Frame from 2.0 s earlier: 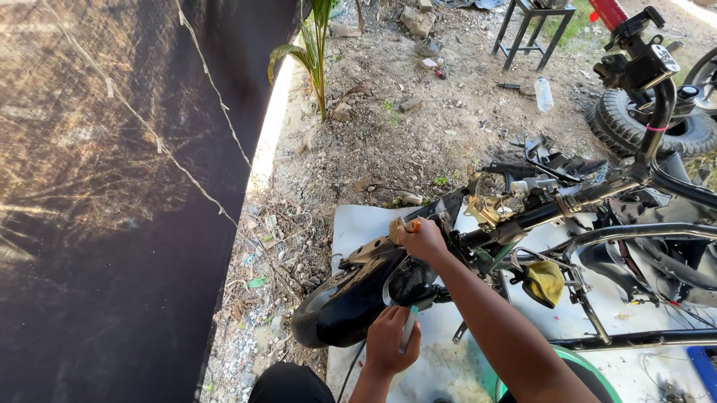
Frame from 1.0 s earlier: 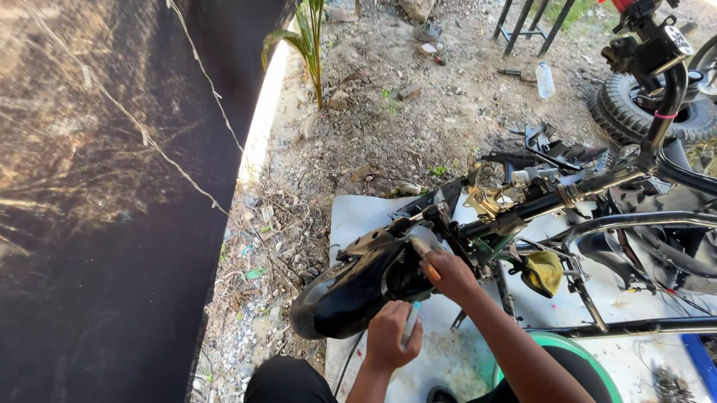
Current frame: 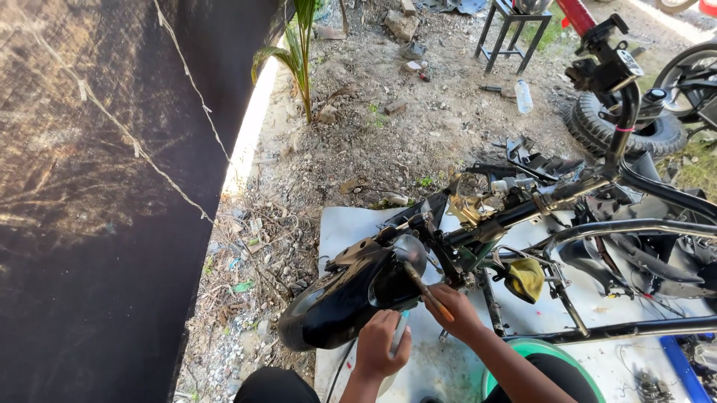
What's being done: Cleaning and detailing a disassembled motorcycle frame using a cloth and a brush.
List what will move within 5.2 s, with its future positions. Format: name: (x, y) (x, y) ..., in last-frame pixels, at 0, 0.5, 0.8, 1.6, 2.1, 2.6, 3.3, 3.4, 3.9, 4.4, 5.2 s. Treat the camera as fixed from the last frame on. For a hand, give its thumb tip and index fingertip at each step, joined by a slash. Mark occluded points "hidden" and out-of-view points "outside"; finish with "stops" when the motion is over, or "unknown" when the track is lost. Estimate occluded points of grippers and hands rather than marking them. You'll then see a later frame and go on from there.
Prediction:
paintbrush with orange-tipped handle: (426, 291) (396, 304) (420, 292) (414, 293) (391, 305) (388, 282) (367, 264) (361, 275) (359, 276) (406, 268) (400, 323)
white spray bottle with teal nozzle: (398, 337) (393, 339) (389, 343) (380, 348) (381, 345) (372, 342) (345, 340) (343, 341) (337, 342) (335, 345) (349, 353)
left hand: (407, 329)/(400, 326) (401, 331)/(396, 325) (397, 334)/(391, 335) (389, 337)/(382, 339) (389, 339)/(385, 334) (379, 331)/(374, 330) (351, 330)/(348, 330) (350, 331)/(346, 330) (343, 332)/(341, 330) (341, 336)/(340, 333) (357, 340)/(355, 336)
right hand: (425, 301)/(423, 291) (408, 318)/(410, 309) (421, 305)/(422, 303) (413, 304)/(418, 305) (397, 316)/(400, 305) (391, 293)/(393, 292) (367, 263)/(379, 271) (355, 275)/(370, 284) (347, 282)/(359, 288) (400, 267)/(402, 276) (401, 332)/(401, 321)

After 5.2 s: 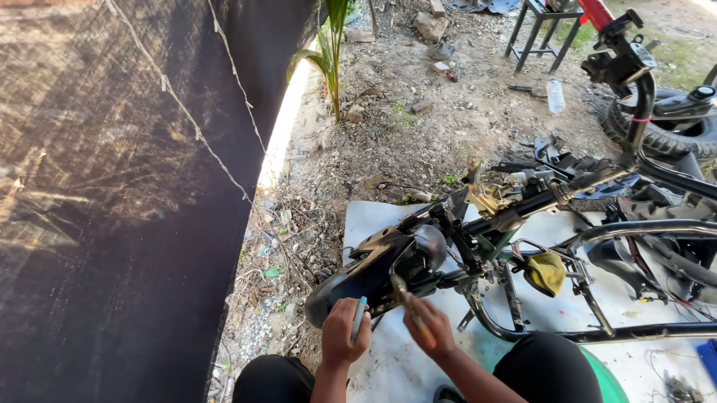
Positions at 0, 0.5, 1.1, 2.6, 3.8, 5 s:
paintbrush with orange-tipped handle: (408, 303) (401, 329) (428, 315) (534, 306) (537, 356) (514, 332)
white spray bottle with teal nozzle: (357, 324) (376, 337) (379, 349) (433, 349) (520, 342) (481, 350)
left hand: (365, 312)/(364, 309) (383, 327)/(382, 322) (385, 333)/(384, 325) (444, 328)/(444, 320) (527, 361)/(524, 328) (479, 353)/(480, 341)
right hand: (409, 311)/(409, 301) (405, 332)/(405, 319) (428, 309)/(426, 310) (552, 309)/(539, 306) (549, 365)/(543, 363) (520, 348)/(517, 353)

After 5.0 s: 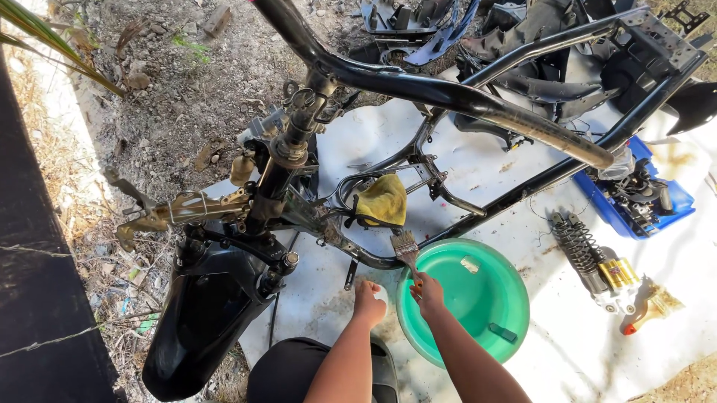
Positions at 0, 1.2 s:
paintbrush with orange-tipped handle: (410, 257) (421, 280)
white spray bottle with teal nozzle: (379, 298) (383, 275)
yellow cloth: (381, 200) (404, 221)
left hand: (378, 302)/(376, 289) (382, 241)/(382, 239)
right hand: (418, 273)/(420, 276) (424, 218)/(414, 199)

